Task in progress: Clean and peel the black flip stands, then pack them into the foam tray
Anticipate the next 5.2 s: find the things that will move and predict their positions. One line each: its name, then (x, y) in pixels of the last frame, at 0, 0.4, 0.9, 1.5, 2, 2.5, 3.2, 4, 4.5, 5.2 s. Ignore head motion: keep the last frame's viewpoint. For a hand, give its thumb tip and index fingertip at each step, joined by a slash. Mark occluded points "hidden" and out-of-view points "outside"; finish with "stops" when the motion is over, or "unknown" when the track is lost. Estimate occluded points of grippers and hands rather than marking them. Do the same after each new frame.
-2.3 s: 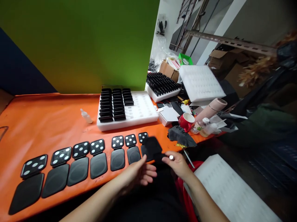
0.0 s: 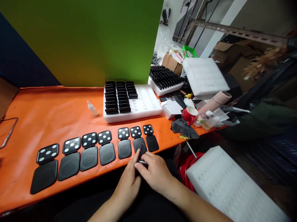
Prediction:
right hand: (138, 164)/(141, 167) (137, 163)/(140, 165) (139, 163)/(140, 165) (139, 163)/(141, 165) (143, 159)/(140, 163) (138, 163)/(143, 166) stops

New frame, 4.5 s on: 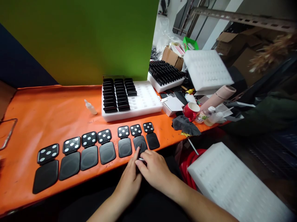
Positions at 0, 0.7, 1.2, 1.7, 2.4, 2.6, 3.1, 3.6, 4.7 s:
black flip stand: (139, 158) (138, 159) (140, 164) (141, 166) (140, 166) (139, 165) (138, 164) (139, 163) (138, 167)
thin metal peeling tool: (142, 159) (143, 159) (144, 153) (148, 155) (146, 154) (145, 154) (142, 156) (143, 164) (141, 163)
left hand: (140, 167)/(137, 148) (140, 171)/(138, 149) (138, 176)/(140, 152) (135, 176)/(140, 154) (137, 177)/(140, 154) (138, 179)/(139, 154) (140, 180)/(139, 155) (140, 171)/(140, 152) (138, 183)/(138, 155)
right hand: (139, 160)/(141, 163) (137, 161)/(142, 165) (145, 153)/(145, 158) (142, 156)/(144, 159) (143, 155)/(145, 161) (144, 154)/(145, 161) (144, 156)/(140, 161) (139, 167)/(143, 170) (143, 165)/(141, 166)

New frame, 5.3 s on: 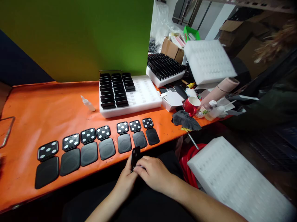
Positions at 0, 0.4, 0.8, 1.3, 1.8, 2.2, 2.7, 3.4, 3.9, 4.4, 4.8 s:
black flip stand: (135, 159) (137, 159) (139, 159) (134, 157) (137, 162) (135, 158) (136, 158) (136, 165) (134, 160) (137, 169) (142, 165)
thin metal peeling tool: (141, 166) (139, 162) (142, 160) (144, 154) (140, 163) (139, 160) (139, 158) (143, 159) (146, 165) (147, 172) (154, 162)
left hand: (140, 166)/(137, 149) (139, 173)/(137, 150) (140, 173)/(139, 149) (138, 160)/(140, 153) (139, 169)/(137, 149) (140, 165)/(139, 153) (137, 161)/(138, 152) (135, 171)/(141, 157) (135, 163)/(137, 158) (138, 173)/(143, 162) (142, 168)/(146, 159)
right hand: (136, 168)/(137, 170) (140, 162)/(140, 166) (140, 163)/(141, 165) (146, 151)/(143, 159) (138, 165)/(138, 167) (139, 158)/(139, 166) (142, 157)/(142, 166) (143, 157)/(144, 167) (145, 156)/(141, 166) (143, 161)/(143, 168) (156, 153)/(153, 160)

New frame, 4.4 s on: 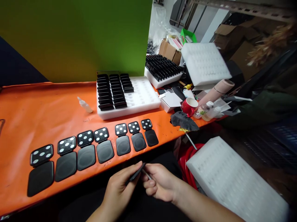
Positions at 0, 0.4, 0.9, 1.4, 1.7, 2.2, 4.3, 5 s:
black flip stand: (136, 173) (144, 168) (144, 158) (164, 131) (159, 128) stops
thin metal peeling tool: (147, 175) (153, 164) (170, 144) hidden hidden hidden hidden hidden
left hand: (138, 176)/(143, 165) (142, 171)/(145, 161) (145, 158)/(145, 153) (157, 143)/(157, 133) (158, 149)/(160, 135) (147, 142)/(149, 130) unknown
right hand: (143, 164)/(143, 171) (156, 155)/(153, 162) (171, 142)/(170, 145) (167, 131)/(164, 131) (163, 125)/(161, 126) (169, 125)/(166, 122) (155, 88)/(157, 86) (159, 91)/(160, 89)

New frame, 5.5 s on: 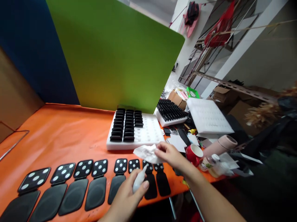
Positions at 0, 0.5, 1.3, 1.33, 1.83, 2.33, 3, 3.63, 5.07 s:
small white squeeze bottle: (140, 179) (138, 204) outside outside (141, 204) (138, 206) (151, 196) (169, 158) (171, 158)
white tissue: (148, 153) (149, 186) (155, 221) (154, 215) (157, 177) (160, 158) (166, 134) stops
left hand: (146, 182)/(146, 178) (147, 205)/(150, 190) unknown
right hand: (156, 149)/(157, 151) (152, 191)/(143, 179) (160, 205)/(149, 219) (159, 200)/(148, 211) (156, 176)/(152, 179) (167, 159)/(163, 162) (157, 186)/(144, 187) (168, 154)/(166, 159) (169, 155)/(165, 158)

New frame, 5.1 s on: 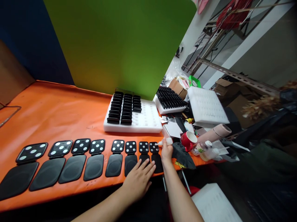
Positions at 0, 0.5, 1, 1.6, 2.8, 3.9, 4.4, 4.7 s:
small white squeeze bottle: (166, 142) (166, 145) (162, 144) (155, 142) (141, 141) (127, 140) (128, 136) (124, 136)
left hand: (149, 182)/(157, 167) (149, 183)/(158, 167) (147, 182)/(156, 165) (140, 178)/(146, 166) (139, 179)/(145, 166) (125, 177)/(132, 167) (125, 177)/(132, 167) (112, 174)/(117, 161)
right hand: (165, 139)/(161, 142) (163, 141)/(161, 144) (162, 141)/(158, 144) (152, 140)/(151, 145) (137, 139)/(137, 145) (123, 138)/(124, 144) (123, 133)/(124, 138) (120, 134)/(118, 141)

